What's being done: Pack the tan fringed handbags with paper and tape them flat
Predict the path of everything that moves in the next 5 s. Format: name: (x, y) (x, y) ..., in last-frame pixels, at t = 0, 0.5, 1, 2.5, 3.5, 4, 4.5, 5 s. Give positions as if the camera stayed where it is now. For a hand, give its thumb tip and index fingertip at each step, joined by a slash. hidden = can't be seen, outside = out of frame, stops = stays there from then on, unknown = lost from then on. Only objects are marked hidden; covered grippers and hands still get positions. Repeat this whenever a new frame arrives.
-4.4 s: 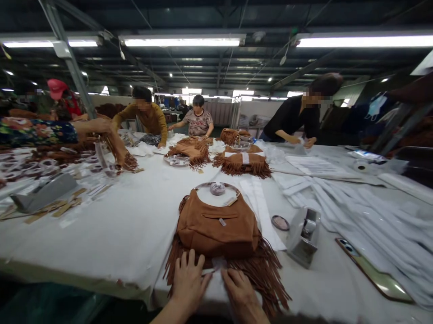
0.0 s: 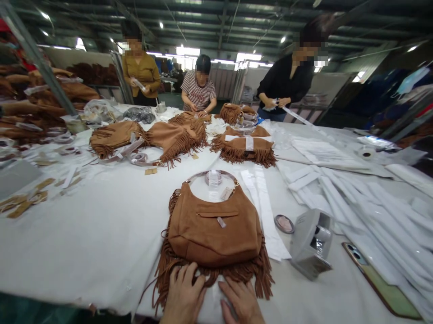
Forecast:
left hand: (199, 284)/(204, 276) (173, 278)/(188, 273) (167, 249)/(167, 250) (180, 216)/(172, 216) (202, 257)/(207, 237) (200, 248)/(189, 245) (205, 257)/(211, 231) (212, 257)/(211, 259)
right hand: (229, 298)/(219, 282) (226, 307)/(219, 294) (271, 262)/(264, 265) (254, 226)/(258, 231) (241, 261)/(236, 241) (236, 242)/(242, 240) (233, 258)/(233, 237) (242, 257)/(233, 253)

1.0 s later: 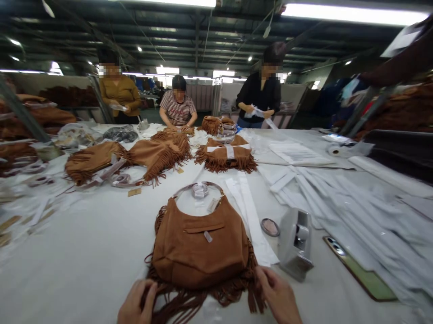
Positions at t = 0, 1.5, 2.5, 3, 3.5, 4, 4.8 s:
left hand: (150, 277)/(151, 277) (164, 236)/(157, 237) (189, 278)/(192, 255) (187, 268)/(175, 267) (193, 277)/(197, 247) (199, 276)/(199, 279) (192, 256)/(182, 262)
right hand: (256, 269)/(251, 274) (239, 233)/(244, 238) (228, 274)/(222, 253) (224, 254)/(229, 251) (221, 272)/(219, 250) (229, 269)/(220, 267) (219, 247)/(222, 251)

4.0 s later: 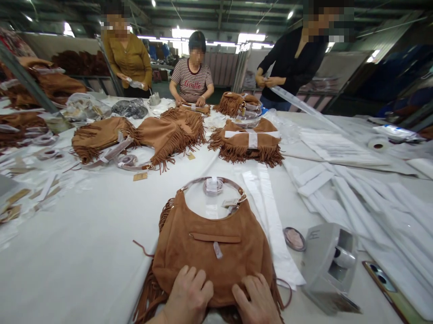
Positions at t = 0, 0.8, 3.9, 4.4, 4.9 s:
folded white paper strip: hidden hidden (400, 256) (264, 231) (232, 241)
left hand: (206, 291)/(205, 293) (199, 266)/(188, 267) (198, 288)/(218, 276) (197, 293)/(216, 279) (206, 297)/(212, 289)
right hand: (243, 294)/(232, 288) (232, 261)/(236, 265) (416, 277)/(424, 292) (308, 268)/(296, 256) (262, 262)/(254, 251)

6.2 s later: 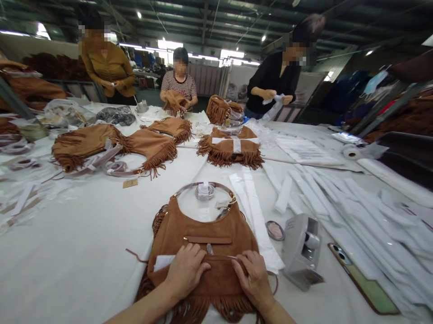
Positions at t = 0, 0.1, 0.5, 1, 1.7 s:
long translucent wrapping strip: (204, 213) (204, 213) (204, 213) (204, 213) (207, 201)
right hand: (237, 261)/(237, 260) (235, 257)/(235, 261) (216, 254)/(220, 257) (216, 207)/(215, 209) (207, 181)/(208, 182)

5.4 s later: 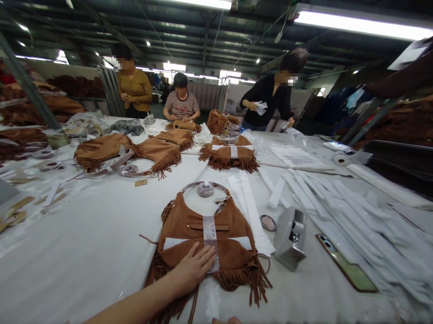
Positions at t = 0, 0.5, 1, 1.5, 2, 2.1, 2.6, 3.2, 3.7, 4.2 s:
long translucent wrapping strip: (210, 238) (209, 238) (211, 239) (210, 239) (210, 238) (210, 238) (210, 235) (210, 229) (210, 232) (208, 235)
left hand: (201, 268)/(217, 256) (201, 276)/(216, 266) (207, 283)/(212, 274) (205, 278)/(206, 277) (202, 270)/(210, 270) (203, 268)/(208, 270) (206, 253)/(207, 239) (221, 265)/(224, 246) (219, 274)/(218, 249) (220, 279)/(218, 253)

